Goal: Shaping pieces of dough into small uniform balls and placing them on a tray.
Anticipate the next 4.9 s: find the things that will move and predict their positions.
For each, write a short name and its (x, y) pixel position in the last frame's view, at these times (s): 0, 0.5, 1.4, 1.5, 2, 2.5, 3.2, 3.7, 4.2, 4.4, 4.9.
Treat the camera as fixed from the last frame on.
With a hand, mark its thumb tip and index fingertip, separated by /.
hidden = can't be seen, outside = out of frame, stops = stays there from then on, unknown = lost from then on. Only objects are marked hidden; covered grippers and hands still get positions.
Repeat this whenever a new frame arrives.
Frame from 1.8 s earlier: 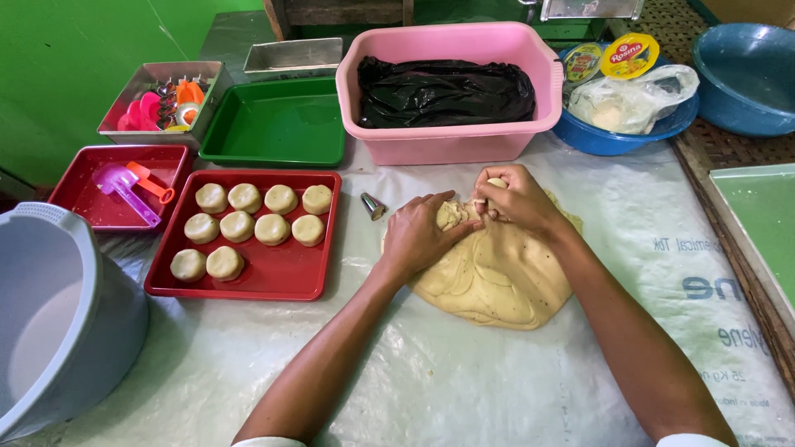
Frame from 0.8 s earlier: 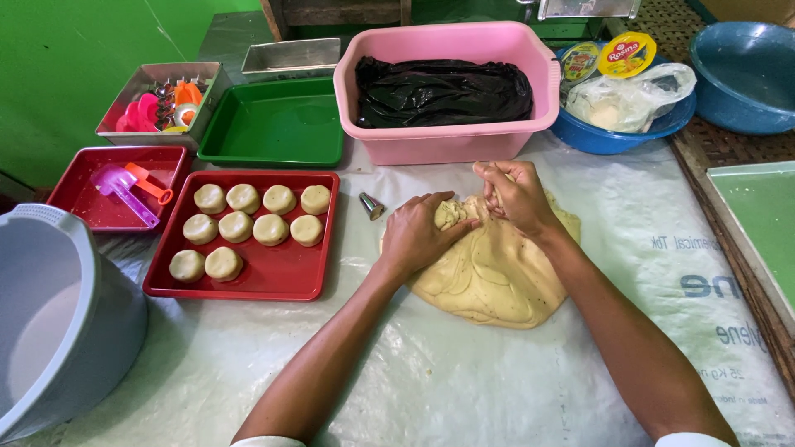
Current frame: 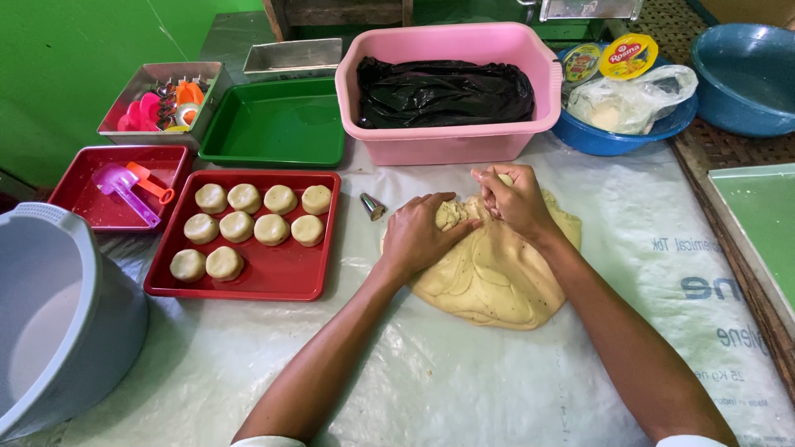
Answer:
small piece of pale yellow dough: (504, 184) (504, 184) (441, 190) (433, 197) (428, 200) (427, 203) (479, 190) (470, 193) (459, 196) (431, 210) (441, 208)
left hand: (475, 224)/(452, 199) (475, 224)/(453, 199) (415, 168)/(427, 147) (411, 167)/(430, 148) (435, 162)/(453, 165) (421, 159)/(440, 212) (403, 153)/(483, 165) (426, 159)/(473, 195) (416, 152)/(462, 156) (388, 147)/(444, 141) (443, 160)/(456, 158)
right hand: (478, 172)/(489, 196) (476, 172)/(494, 205) (446, 181)/(441, 162) (424, 195)/(422, 175) (440, 188)/(441, 137) (451, 189)/(434, 165) (462, 174)/(452, 154) (463, 186)/(470, 226) (460, 193)/(438, 190) (432, 208)/(417, 160) (447, 187)/(437, 140)

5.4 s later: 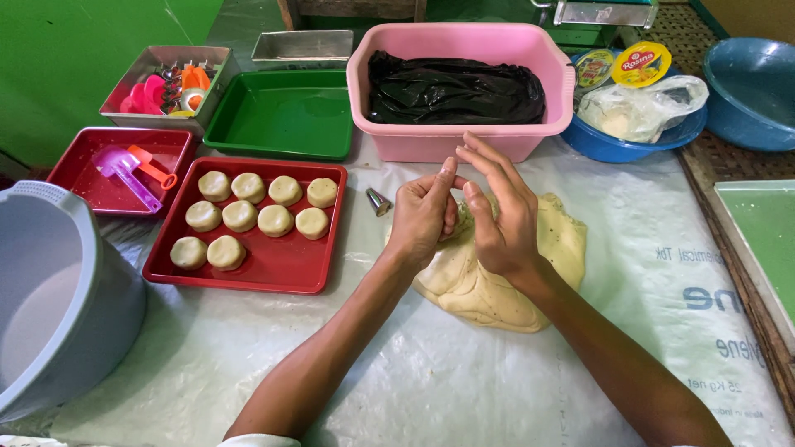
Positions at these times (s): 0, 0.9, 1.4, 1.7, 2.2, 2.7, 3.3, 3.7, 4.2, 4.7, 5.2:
small piece of pale yellow dough: (443, 204) (431, 198) hidden hidden hidden (434, 219) (425, 198) (428, 206) stops
left hand: (447, 161)/(467, 185) (454, 173)/(459, 169) (432, 154)/(475, 153) (418, 153)/(463, 162) (430, 165)/(474, 168) (401, 154)/(450, 147) (450, 170)/(455, 196) (436, 167)/(443, 197) (433, 171)/(441, 195) (436, 175)/(444, 197) (429, 169)/(442, 184)
right hand: (468, 184)/(453, 149) (458, 193)/(443, 160) (442, 193)/(439, 174) (465, 180)/(455, 196) (464, 174)/(461, 233) (405, 238)/(419, 173) (466, 185)/(456, 168) (456, 219)/(444, 207) (455, 225)/(452, 221) (463, 211)/(453, 202) (475, 179)/(477, 157)

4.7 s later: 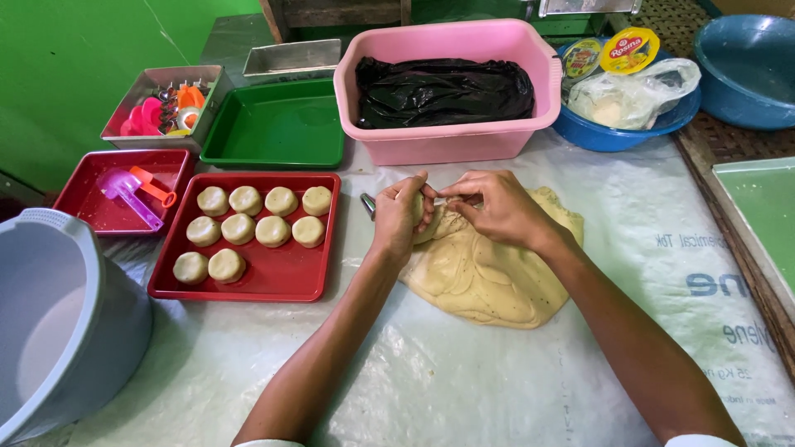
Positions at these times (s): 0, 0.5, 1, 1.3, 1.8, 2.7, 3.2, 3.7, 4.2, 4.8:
left hand: (422, 175)/(432, 195) (415, 170)/(429, 184) (428, 164)/(442, 180) (442, 181)/(443, 170) (451, 189)/(445, 168) (435, 180)/(438, 171) (428, 191)/(441, 169) (425, 194)/(444, 170) (436, 179)/(449, 205) (432, 171)/(437, 229)
right hand: (450, 209)/(440, 200) (458, 176)/(459, 154) (423, 203)/(426, 189) (453, 181)/(447, 156) (465, 179)/(460, 164) (461, 186)/(454, 169) (458, 189)/(451, 175) stops

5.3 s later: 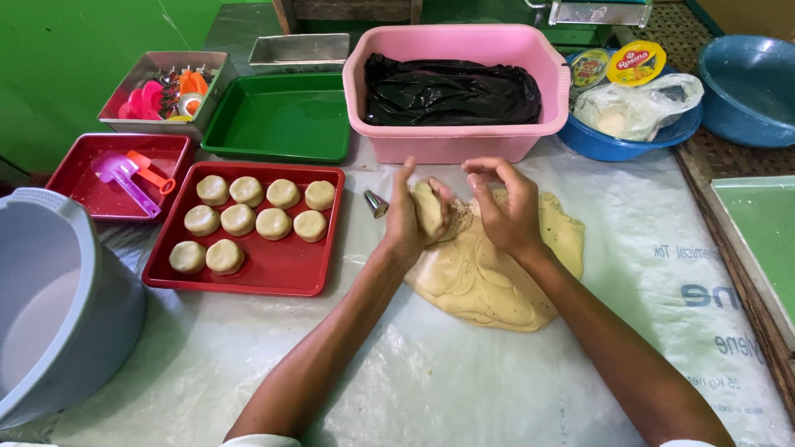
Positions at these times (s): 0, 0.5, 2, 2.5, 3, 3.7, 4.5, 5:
small piece of pale yellow dough: (427, 209) hidden hidden (432, 225) (438, 227) (436, 223) (431, 211) (440, 228)
left hand: (407, 157)/(448, 199) (416, 163)/(473, 180) (451, 164)/(464, 223) (465, 203)/(456, 233) (446, 231)/(449, 242) (451, 232)/(451, 237) (444, 210)/(447, 214) (447, 200)/(444, 208)
right hand: (471, 177)/(464, 165) (450, 192)/(449, 207) (503, 157)/(480, 164) (462, 212)/(460, 215) (436, 229)/(439, 216) (438, 227)/(438, 221) (442, 225)/(442, 221) (448, 214)/(443, 215)

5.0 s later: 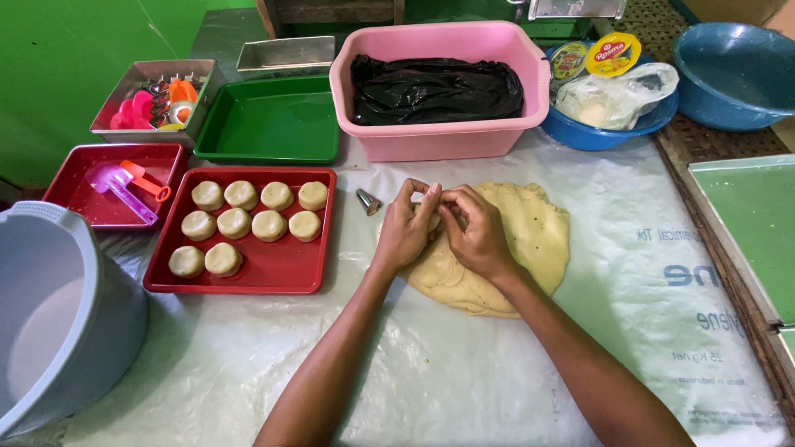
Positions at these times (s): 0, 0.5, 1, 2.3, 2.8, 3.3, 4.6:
left hand: (437, 191)/(434, 199) (428, 188)/(438, 191) (428, 187)/(433, 185) (426, 209)/(433, 184) (429, 209)/(434, 185) (442, 214)/(433, 184) (424, 210)/(428, 182)
right hand: (438, 204)/(433, 205) (441, 205)/(442, 189) (432, 215)/(428, 209) (450, 201)/(450, 198) (436, 211)/(443, 207) (454, 201)/(457, 183) (456, 197)/(453, 186)

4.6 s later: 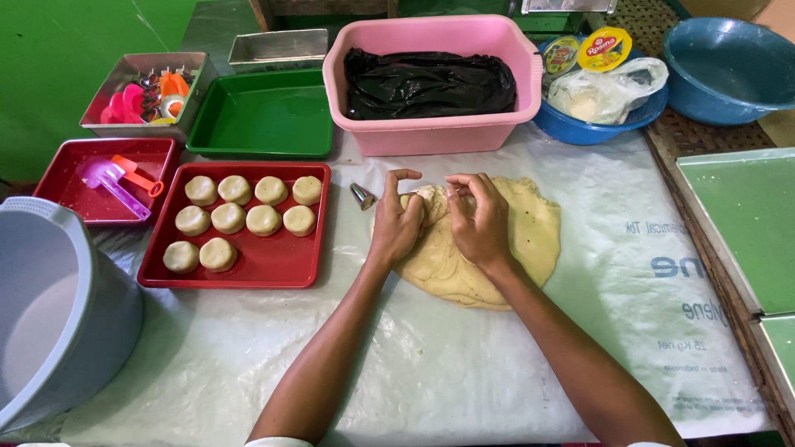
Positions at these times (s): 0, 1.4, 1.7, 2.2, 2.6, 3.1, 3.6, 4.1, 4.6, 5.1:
small piece of pale yellow dough: (411, 205) hidden hidden (475, 240) (410, 230) (422, 212) (427, 205) (430, 203) (426, 211) hidden
left hand: (417, 205)/(420, 177) (411, 158)/(461, 154) (428, 168)/(462, 136) (463, 210)/(463, 159) (370, 196)/(376, 119) (382, 173)/(387, 100) (408, 167)/(392, 96) (409, 164)/(395, 91) (413, 165)/(390, 78) (461, 183)/(439, 90)
right hand: (449, 191)/(445, 180) (448, 206)/(445, 225) (451, 220)/(458, 151) (473, 239)/(494, 130) (414, 272)/(416, 168) (426, 249)/(420, 127) (440, 205)/(419, 125) (452, 205)/(426, 125) (456, 209)/(417, 181) (484, 206)/(461, 181)

